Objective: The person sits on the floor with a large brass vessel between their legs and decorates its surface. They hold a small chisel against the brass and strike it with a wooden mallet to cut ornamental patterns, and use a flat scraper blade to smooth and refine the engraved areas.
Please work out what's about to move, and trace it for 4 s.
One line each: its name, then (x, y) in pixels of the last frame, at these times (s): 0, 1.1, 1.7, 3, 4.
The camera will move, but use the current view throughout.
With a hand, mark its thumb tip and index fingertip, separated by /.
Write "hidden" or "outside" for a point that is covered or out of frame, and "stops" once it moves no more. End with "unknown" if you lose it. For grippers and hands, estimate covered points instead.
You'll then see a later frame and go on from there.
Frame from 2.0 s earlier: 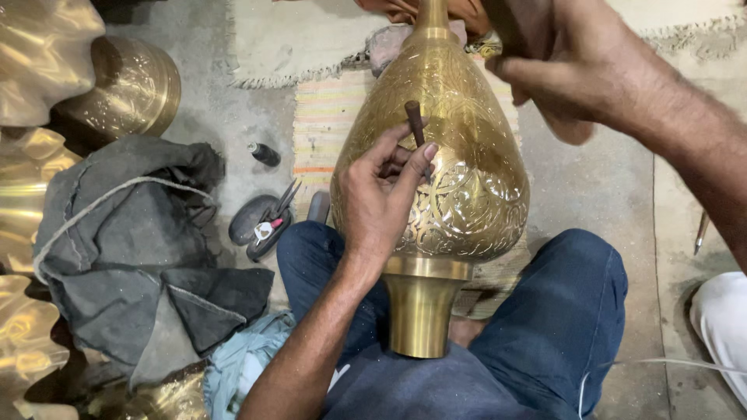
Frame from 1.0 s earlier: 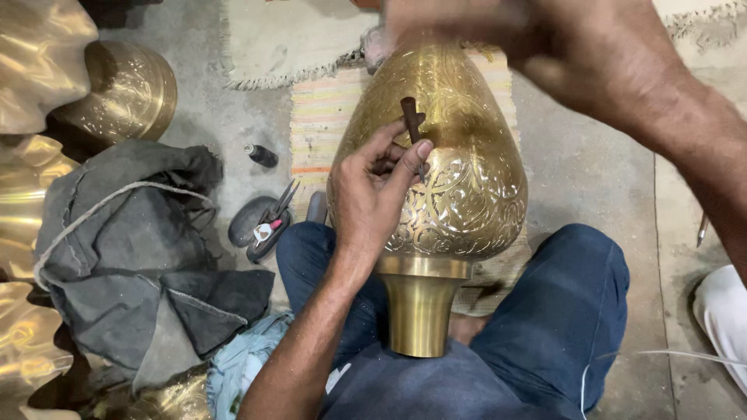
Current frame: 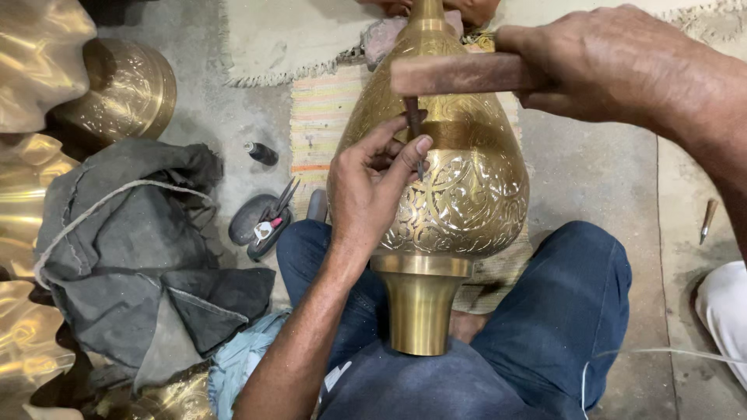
wooden stick mallet: (484, 73) (576, 19) (492, 35) (486, 68) (504, 20)
right hand: (519, 83)/(518, 65) (542, 52)/(562, 48) (522, 67)/(523, 23) (519, 89)/(512, 41) (516, 79)/(516, 41)

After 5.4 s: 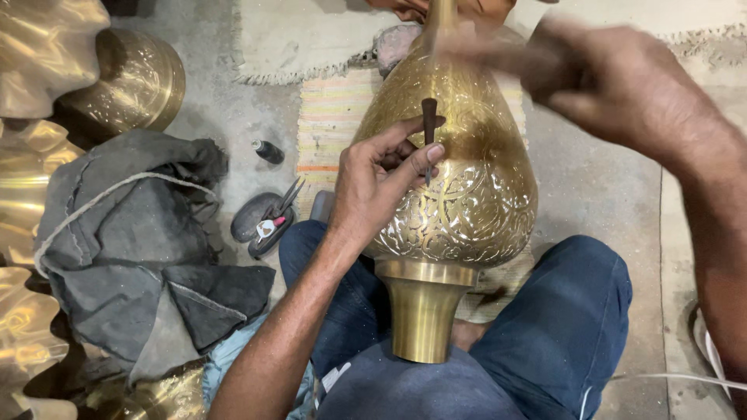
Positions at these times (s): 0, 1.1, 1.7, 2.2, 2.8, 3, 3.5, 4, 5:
small dark chisel: (430, 138) (432, 136) (432, 138) (434, 137) (436, 137) (436, 137) (437, 136) (439, 138) (325, 174)
wooden stick mallet: (525, 61) (557, 49) (557, 60) (577, 79) (523, 101) (588, 81) (593, 81) (566, 79) (551, 212)
left hand: (435, 155)/(427, 123) (437, 152)/(433, 122) (439, 152)/(439, 123) (441, 152)/(443, 118) (440, 153)/(436, 119) (443, 151)/(442, 119) (441, 151)/(445, 120) (441, 153)/(443, 123) (337, 161)/(341, 165)
right hand: (532, 106)/(540, 79) (523, 98)/(537, 78) (525, 104)/(539, 77) (530, 105)/(548, 86) (533, 118)/(542, 103) (539, 108)/(556, 82) (539, 118)/(559, 85) (542, 130)/(558, 80) (518, 221)/(528, 207)

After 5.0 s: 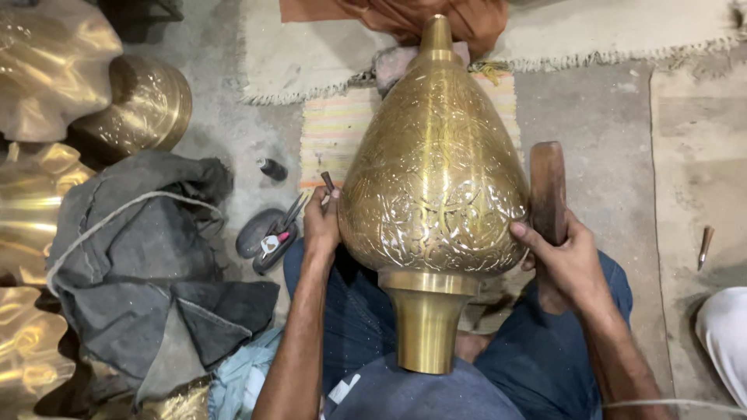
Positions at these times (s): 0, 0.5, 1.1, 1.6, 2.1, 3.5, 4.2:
large engraved brass vase: (434, 187) (445, 190) stops
small dark chisel: (328, 189) (352, 163) (479, 152) stops
wooden stick mallet: (550, 222) (555, 233) (537, 151) (607, 85) (571, 87) (541, 123) (542, 118)
left hand: (340, 176)/(344, 180) (380, 156)/(372, 141) (486, 167)/(482, 138) (489, 168)/(483, 144) (490, 170)/(480, 143) stops
right hand: (517, 231)/(527, 217) (530, 224)/(539, 220) (540, 183)/(543, 145) (560, 119)/(575, 104) (557, 135)/(571, 106) (553, 151)/(558, 128) (560, 146)/(564, 108)

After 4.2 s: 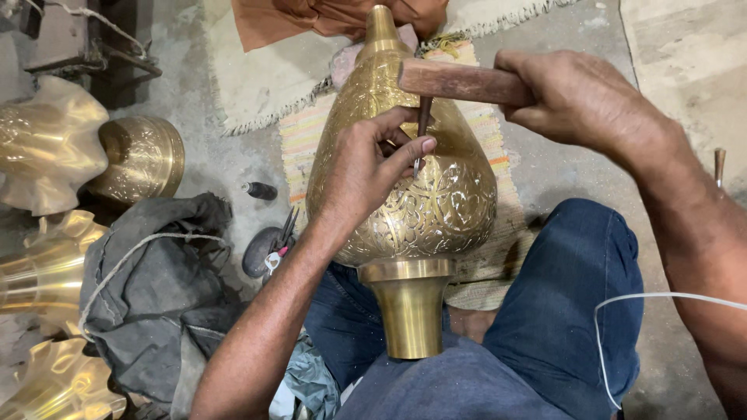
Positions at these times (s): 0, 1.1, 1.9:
wooden stick mallet: (479, 84) (525, 59) (472, 75)

